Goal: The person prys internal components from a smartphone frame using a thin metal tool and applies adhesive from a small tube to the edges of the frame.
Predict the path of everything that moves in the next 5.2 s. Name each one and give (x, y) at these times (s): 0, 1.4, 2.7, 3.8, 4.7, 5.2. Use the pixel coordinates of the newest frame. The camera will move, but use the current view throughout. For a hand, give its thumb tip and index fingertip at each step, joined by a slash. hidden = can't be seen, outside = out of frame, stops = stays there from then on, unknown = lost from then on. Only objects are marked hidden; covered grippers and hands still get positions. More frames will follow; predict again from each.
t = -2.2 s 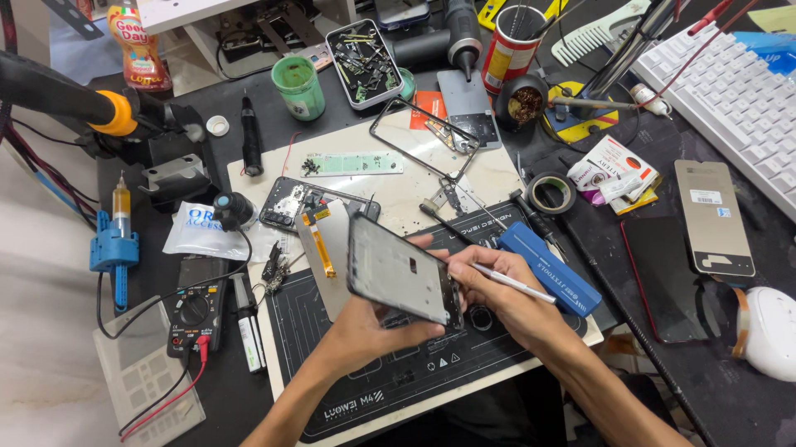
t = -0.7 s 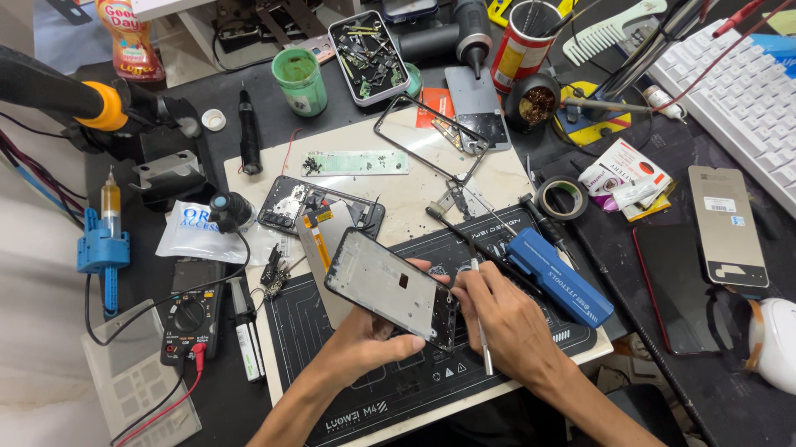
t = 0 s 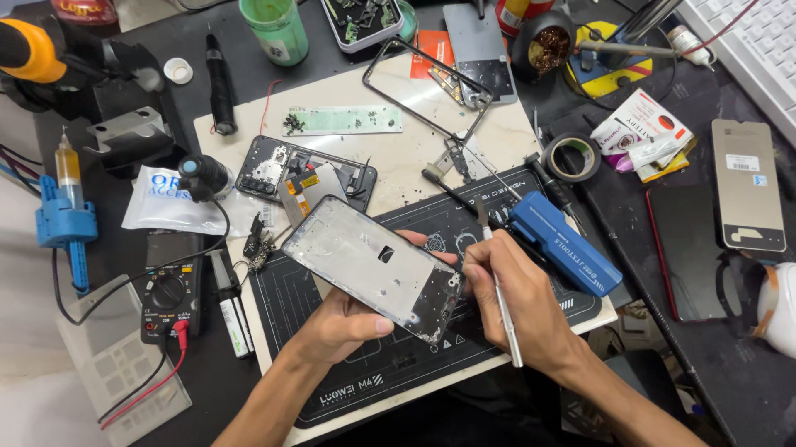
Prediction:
gray smartphone mid-frame: (373, 268) (374, 276) (383, 290) (375, 346) (353, 300) (353, 288)
silver precision craft knife: (500, 292) (530, 289) (502, 291) (481, 353) (486, 338) (485, 338)
left hand: (388, 326)/(420, 237) (381, 335)/(427, 248) (411, 305)/(412, 258) (411, 335)/(376, 294) (376, 305)/(367, 265) (376, 299)/(372, 257)
right hand: (470, 267)/(473, 269) (478, 253)/(499, 274) (468, 272)/(469, 266) (447, 329)/(459, 316) stops

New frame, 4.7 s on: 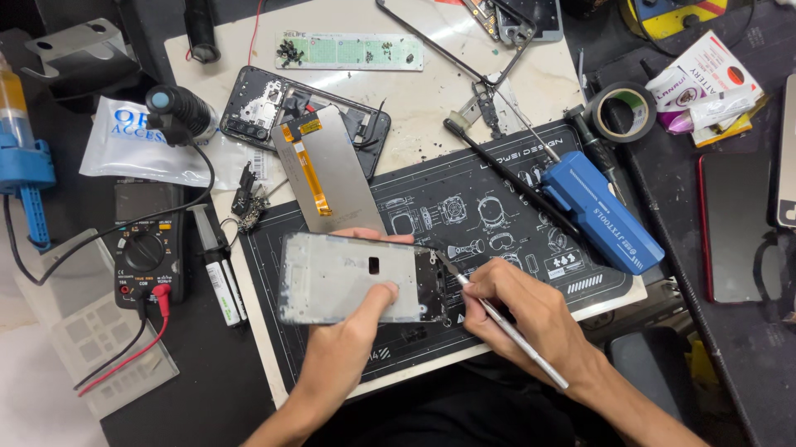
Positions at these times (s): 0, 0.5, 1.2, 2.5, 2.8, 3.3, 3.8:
gray smartphone mid-frame: (362, 279) (362, 265) (401, 221) (396, 214) (399, 223) (408, 240) (416, 243)
silver precision craft knife: (505, 324) (503, 323) (518, 332) (519, 310) (530, 307) stops
left hand: (388, 285)/(378, 240) (388, 278)/(384, 231) (425, 234)/(426, 210) (427, 227)/(437, 214) (434, 238)/(440, 218) (438, 247)/(426, 202) (445, 248)/(435, 207)
right hand: (466, 306)/(478, 293) (467, 312)/(476, 296) (479, 303)/(492, 290) (491, 284)/(498, 264) (500, 275)/(506, 250) (497, 278)/(511, 261) (494, 280)/(506, 265)

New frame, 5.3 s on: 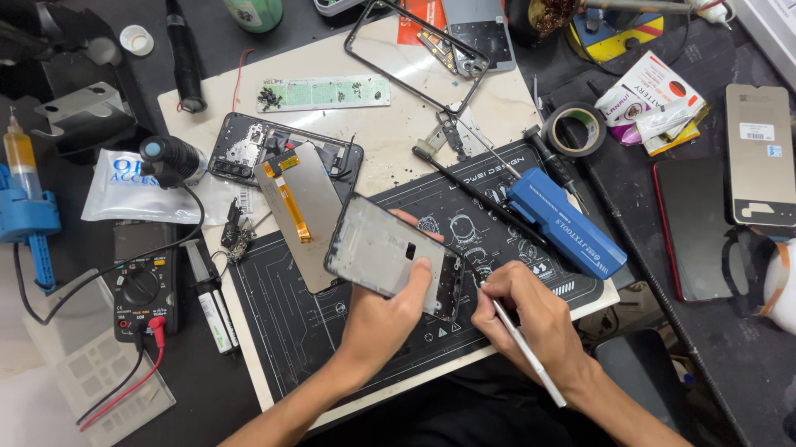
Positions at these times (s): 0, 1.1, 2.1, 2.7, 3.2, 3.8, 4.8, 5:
gray smartphone mid-frame: (394, 256) (400, 237) (381, 243) (383, 245) (381, 246) (385, 249) (381, 246) (379, 245)
left hand: (422, 264)/(414, 227) (437, 257)/(411, 193) (424, 252)/(413, 217) (430, 256)/(419, 220) (421, 264)/(420, 226) (422, 261)/(419, 226) stops

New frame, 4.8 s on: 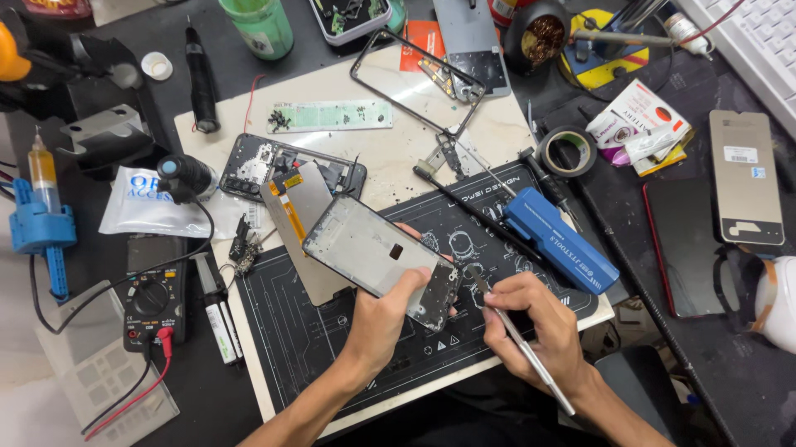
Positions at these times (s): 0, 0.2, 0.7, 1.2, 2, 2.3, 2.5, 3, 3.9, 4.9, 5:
silver precision craft knife: (526, 350) (527, 349) (522, 352) (525, 356) (516, 353) (516, 352) (515, 349) (514, 353) (522, 369) (516, 358) (512, 351)
left hand: (423, 270)/(418, 237) (421, 270)/(416, 237) (422, 273)/(419, 238) (421, 274)/(418, 239) (423, 275)/(422, 243) (424, 274)/(424, 242) (428, 274)/(428, 244) (428, 271)/(427, 239) (428, 279)/(427, 249) (425, 276)/(432, 261) (428, 283)/(434, 259)
right hand: (488, 312)/(495, 298) (487, 313)/(497, 299) (480, 316)/(491, 305) (482, 320)/(488, 308) (478, 321)/(483, 307) (476, 321)/(483, 307) (476, 321)/(481, 305) (474, 322)/(482, 308) (475, 325)/(484, 314) (474, 322)/(480, 308) (469, 320)/(476, 304)

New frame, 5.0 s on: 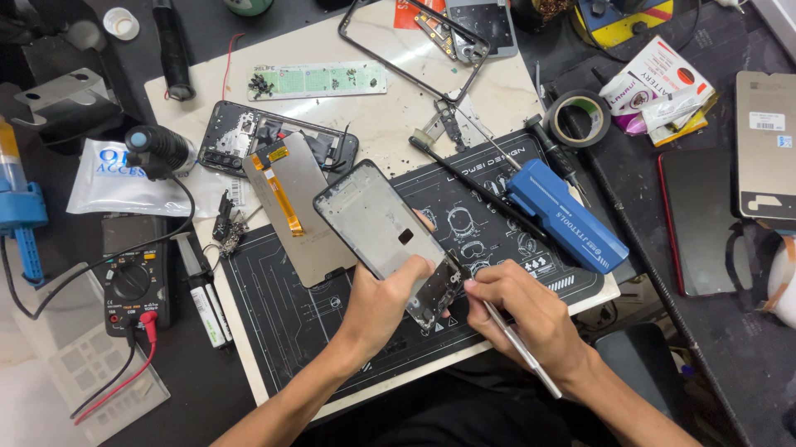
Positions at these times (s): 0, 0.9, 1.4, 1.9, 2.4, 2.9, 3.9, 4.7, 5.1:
gray smartphone mid-frame: (389, 240) (390, 244) (394, 246) (375, 245) (419, 274) (380, 242) (377, 244) (400, 259) (398, 256)
silver precision craft knife: (511, 333) (506, 333) (501, 326) (539, 317) (536, 324) (529, 293) (518, 281) (534, 276) (551, 274)
left hand: (425, 263)/(431, 238) (424, 270)/(429, 239) (429, 269)/(431, 242) (421, 253)/(413, 219) (423, 269)/(427, 219) (417, 260)/(420, 221) (423, 256)/(420, 225) (432, 285)/(441, 233) (429, 280)/(445, 231)
right hand: (468, 301)/(475, 285) (468, 300)/(473, 282) (466, 300)/(471, 279) (507, 271)/(520, 263) (496, 274)/(510, 265) (493, 260)/(480, 251) (475, 253)/(493, 257) (478, 265)/(484, 246) (493, 261)/(497, 260)

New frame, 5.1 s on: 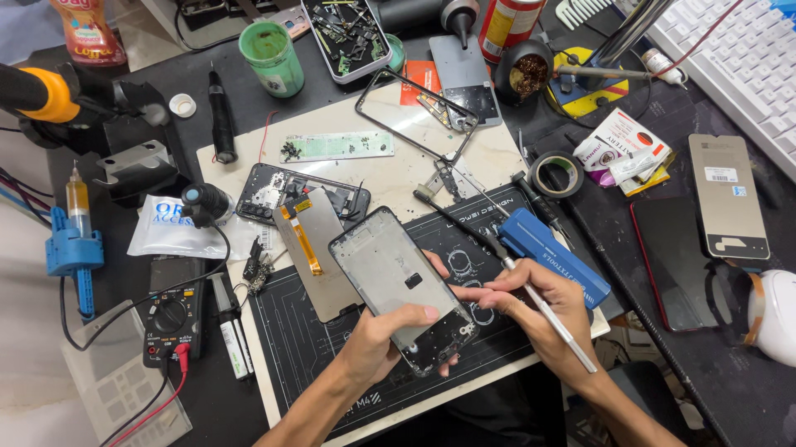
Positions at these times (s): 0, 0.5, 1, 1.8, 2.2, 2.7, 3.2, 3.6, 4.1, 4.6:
gray smartphone mid-frame: (403, 289) (388, 281) (392, 281) (390, 279) (389, 279) (376, 276) (387, 314) (406, 342) (410, 346) (423, 357)
silver precision craft knife: (545, 308) (522, 314) (526, 310) (514, 367) (524, 367) (545, 350) (520, 361) (511, 364) (508, 367) (504, 364)
left hand: (430, 310)/(444, 268) (422, 296)/(423, 254) (426, 293)/(426, 259) (426, 289)/(427, 260) (425, 288)/(425, 259) (419, 288)/(411, 255) (434, 300)/(426, 272) (446, 314)/(428, 274) (448, 315)/(427, 276) (456, 324)/(439, 285)
right hand: (491, 296)/(494, 296) (484, 289)/(482, 285) (498, 283)/(487, 278) (483, 339)/(487, 328) (487, 333)/(494, 325) (516, 315)/(515, 303) (483, 327)/(489, 314) (474, 332)/(484, 320) stops

